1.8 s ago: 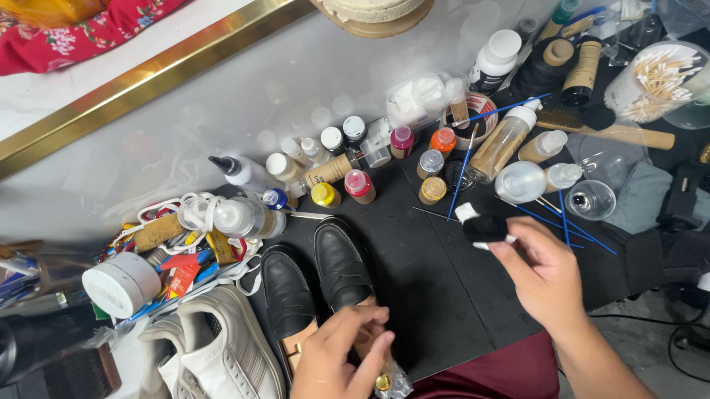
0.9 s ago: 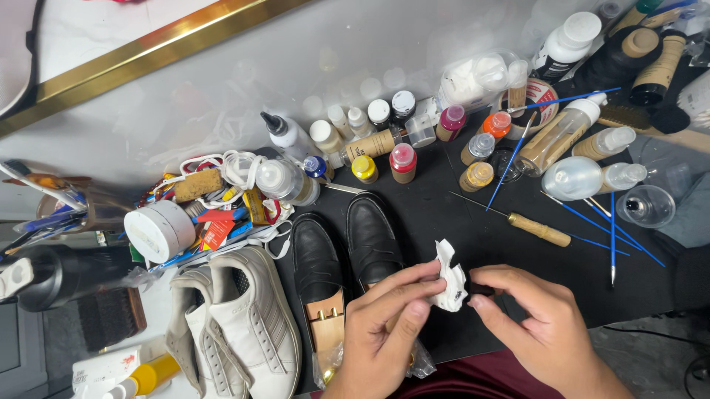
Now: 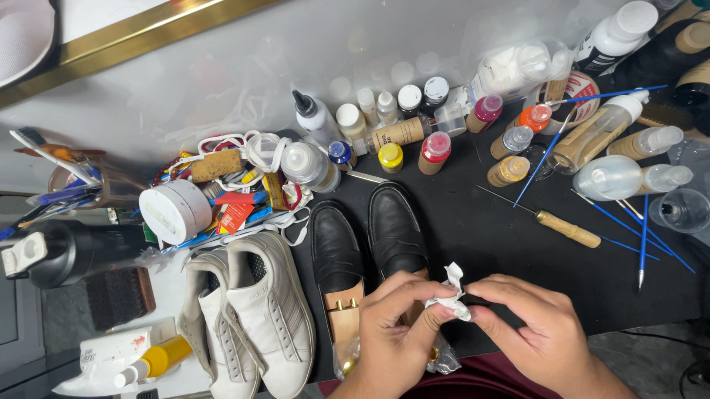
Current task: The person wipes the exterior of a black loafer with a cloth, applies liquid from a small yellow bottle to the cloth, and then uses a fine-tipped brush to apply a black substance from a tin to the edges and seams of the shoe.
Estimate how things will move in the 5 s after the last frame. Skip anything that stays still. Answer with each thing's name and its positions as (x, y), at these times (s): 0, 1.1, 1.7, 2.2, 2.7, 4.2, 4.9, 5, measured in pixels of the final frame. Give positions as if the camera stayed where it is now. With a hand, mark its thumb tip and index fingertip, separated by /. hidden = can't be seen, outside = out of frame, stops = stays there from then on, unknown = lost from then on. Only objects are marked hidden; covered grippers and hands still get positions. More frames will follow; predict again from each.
small black brush: hidden hidden (454, 315) (477, 296) (470, 288) (476, 298) (451, 307) (469, 287)
crumpled black-stained tissue: (451, 295) (457, 296) (436, 277) (427, 276) (449, 298) (419, 279) (412, 273) (391, 268)
left hand: (454, 306)/(452, 291) (448, 307)/(457, 282) (430, 280)/(435, 268) (407, 281)/(422, 262) (442, 299)/(442, 289) (411, 284)/(413, 265) (407, 278)/(410, 265) (383, 275)/(385, 258)
right hand: (473, 311)/(473, 288) (483, 302)/(465, 283) (478, 313)/(462, 296) (498, 301)/(485, 275) (478, 305)/(468, 280) (490, 312)/(487, 290) (461, 321)/(460, 296) (486, 300)/(484, 280)

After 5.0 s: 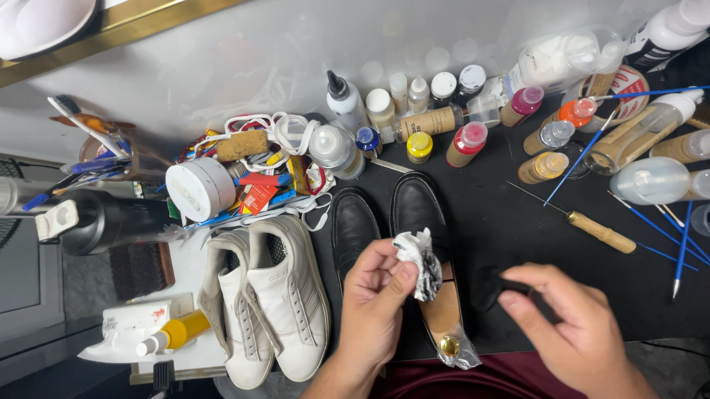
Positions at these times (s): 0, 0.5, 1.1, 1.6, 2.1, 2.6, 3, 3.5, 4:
small black brush: (494, 288) (517, 240) (526, 230) (517, 221) (514, 233) (484, 228) (466, 236) (457, 240) (457, 248)
crumpled black-stained tissue: (418, 262) (314, 279) (231, 210) (216, 134) (188, 146) (183, 152) stops
clean white tissue: (115, 349) (115, 349) (115, 349) (115, 349) (115, 349) (115, 355) (134, 339) (102, 352) outside
left hand: (409, 267)/(412, 251) (304, 281)/(300, 260) (235, 220)/(226, 207) (229, 138)/(204, 142) (187, 148)/(173, 128) (129, 339)/(103, 370) (94, 346)/(102, 344) (57, 372)/(66, 367) outside
right hand: (512, 302)/(511, 282) (521, 252)/(523, 239) (529, 242)/(531, 230) (519, 232)/(525, 228) (516, 243)/(521, 235) (481, 236)/(489, 225) (472, 245)/(481, 233) (462, 251)/(466, 237) (462, 260)/(464, 242)

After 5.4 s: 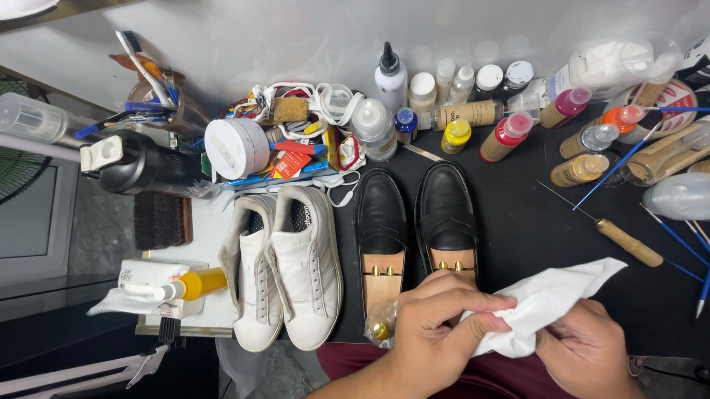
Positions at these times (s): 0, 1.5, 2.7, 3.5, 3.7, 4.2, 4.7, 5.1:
clean white tissue: (544, 301) (388, 385) (393, 375) (393, 357) (347, 315) (361, 277) (405, 263) (413, 253)
yellow Betadine spray bottle: (193, 285) (193, 285) (339, 215) (361, 215) (377, 230) (427, 277) (450, 263) (464, 263)
left hand: (505, 323)/(505, 303) outside/(384, 379) outside/(389, 369) (380, 373)/(386, 345) (340, 323)/(344, 307) (379, 309)/(405, 252) (457, 296)/(449, 245) (447, 278)/(467, 226)
right hand: (523, 328)/(521, 303) (292, 283)/(269, 250) (359, 197)/(307, 180) (376, 201)/(335, 192) (391, 228)/(354, 204) (438, 305)/(414, 251) (440, 300)/(441, 238) (483, 287)/(457, 228)

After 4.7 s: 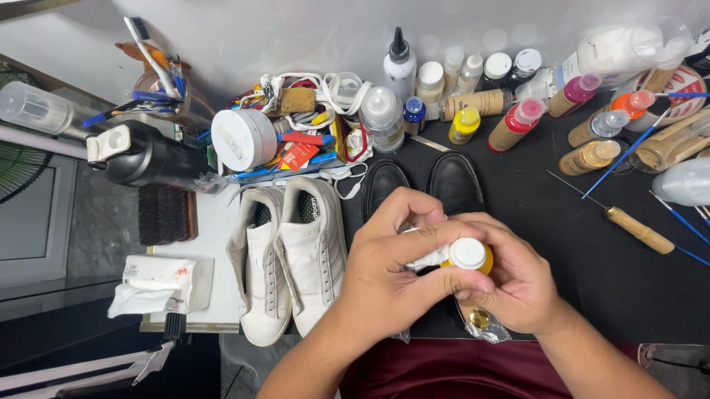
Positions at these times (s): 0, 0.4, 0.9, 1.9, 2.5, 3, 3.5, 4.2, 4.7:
clean white tissue: (426, 255) (437, 244) (444, 235) (417, 270) (437, 260) (432, 277) (415, 274) (164, 270) (190, 256)
yellow Betadine spray bottle: (468, 256) (484, 255) (486, 250) (484, 269) (482, 261) (476, 260) (466, 263) (165, 231) (182, 219)
left hand: (480, 289)/(472, 236) (473, 270)/(494, 216) (489, 266)/(480, 224) (478, 310)/(468, 252) (490, 301)/(474, 203) (483, 297)/(465, 191) (466, 317)/(443, 218) (181, 230)/(150, 228) (192, 218)/(168, 220)
right hand: (458, 294)/(458, 231) (501, 280)/(472, 220) (496, 286)/(478, 223) (468, 303)/(493, 248) (462, 292)/(489, 238) (460, 293)/(480, 237) (449, 295)/(482, 230) (505, 216)/(432, 205) (530, 209)/(455, 204)

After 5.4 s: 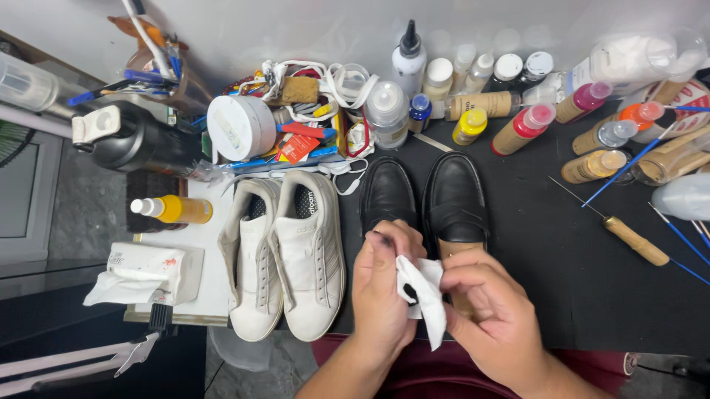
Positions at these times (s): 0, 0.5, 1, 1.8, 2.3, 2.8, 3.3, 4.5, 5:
small black brush: (410, 293) (461, 291) (470, 274) (493, 304) (594, 373) (573, 379) (513, 321) (513, 300) (518, 293)
clean white tissue: (425, 294) (473, 255) (457, 255) (463, 283) (441, 291) (440, 296) (503, 328) (477, 302) (463, 285)
left hand: (377, 235)/(407, 258) (407, 232)/(438, 257) (419, 248)/(433, 244) (469, 273)/(466, 263) (437, 291)/(434, 266) (441, 298)/(439, 276) (501, 327)/(511, 299) (488, 304)/(487, 275) (478, 287)/(475, 259)
right hand: (438, 309)/(439, 283) (476, 307)/(478, 274) (481, 286)/(486, 257) (507, 305)/(498, 279) (596, 371)/(596, 352) (569, 358)/(581, 356) (524, 325)/(502, 298) (533, 305)/(514, 281) (526, 296)/(522, 274)

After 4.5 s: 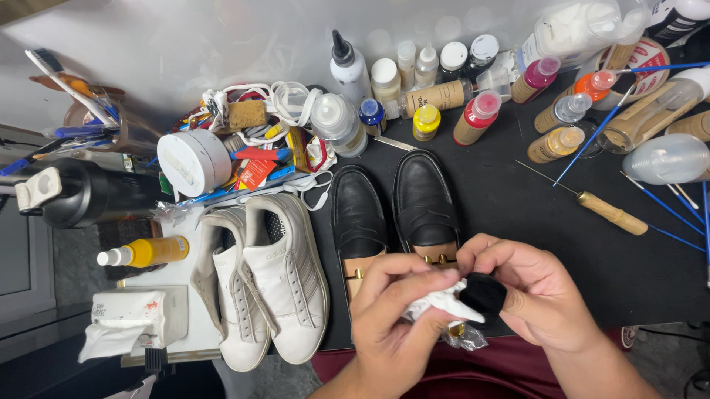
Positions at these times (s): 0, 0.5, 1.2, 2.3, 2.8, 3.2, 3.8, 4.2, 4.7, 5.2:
small black brush: (484, 294) (489, 285) (465, 261) (496, 203) (492, 207) (491, 205) (496, 203) (503, 201) stops
clean white tissue: (444, 305) (427, 290) (453, 298) hidden hidden hidden hidden hidden hidden hidden
black leather loafer with shoe tree: (429, 239) (429, 239) (429, 239) (429, 239) (429, 239) (429, 239) (420, 245) (435, 272) (497, 339) (475, 270)
left hand: (456, 304)/(449, 276) (443, 289)/(434, 262) (462, 298)/(458, 266) (197, 216)/(185, 215) (183, 240)/(175, 232) (381, 277)/(360, 246) (466, 287)/(376, 230) (475, 334)/(384, 268) (452, 342)/(417, 257) (112, 336)/(101, 337)
right hand: (505, 295)/(484, 272) (499, 285)/(492, 263) (488, 272)/(490, 249) (506, 212)/(513, 198) (501, 219)/(512, 203) (495, 220)/(512, 210) (488, 230)/(495, 220) (457, 286)/(465, 241) (537, 361)/(543, 296) (494, 281)/(501, 242)

